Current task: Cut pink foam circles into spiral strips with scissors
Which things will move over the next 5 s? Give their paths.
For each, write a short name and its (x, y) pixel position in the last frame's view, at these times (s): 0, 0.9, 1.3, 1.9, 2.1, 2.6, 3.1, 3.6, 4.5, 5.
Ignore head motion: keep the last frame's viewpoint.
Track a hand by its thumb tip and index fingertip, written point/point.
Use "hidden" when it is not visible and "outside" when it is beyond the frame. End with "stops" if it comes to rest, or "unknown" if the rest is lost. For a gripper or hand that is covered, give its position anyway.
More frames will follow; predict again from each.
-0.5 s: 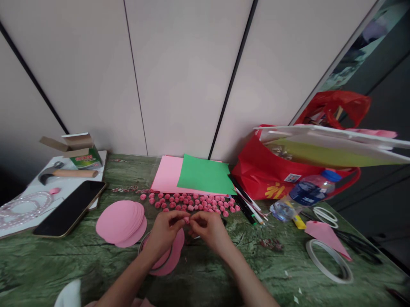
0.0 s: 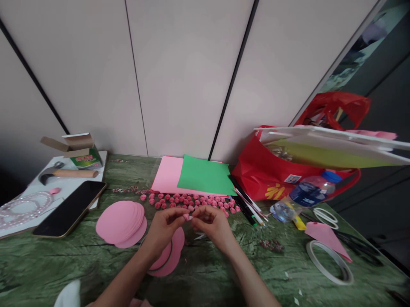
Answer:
small pink foam rose: (188, 217) (185, 223) (186, 224) (185, 225) (186, 224) (185, 224) (185, 224) (181, 211) (189, 220) (185, 221)
left hand: (190, 217)/(191, 213) (186, 225)/(188, 219) (187, 226)/(188, 220) (188, 227)/(189, 222) (188, 227)/(189, 222) (188, 228)/(189, 224) (187, 227)/(189, 222) (182, 214)/(183, 207) (192, 224)/(194, 218) (191, 223)/(191, 222)
right hand: (190, 220)/(193, 218) (189, 225)/(188, 225) (188, 228)/(188, 226) (188, 229)/(189, 231) (188, 229)/(189, 231) (187, 229)/(188, 232) (187, 229)/(187, 231) (196, 225)/(197, 232) (192, 220)/(192, 219) (186, 228)/(184, 222)

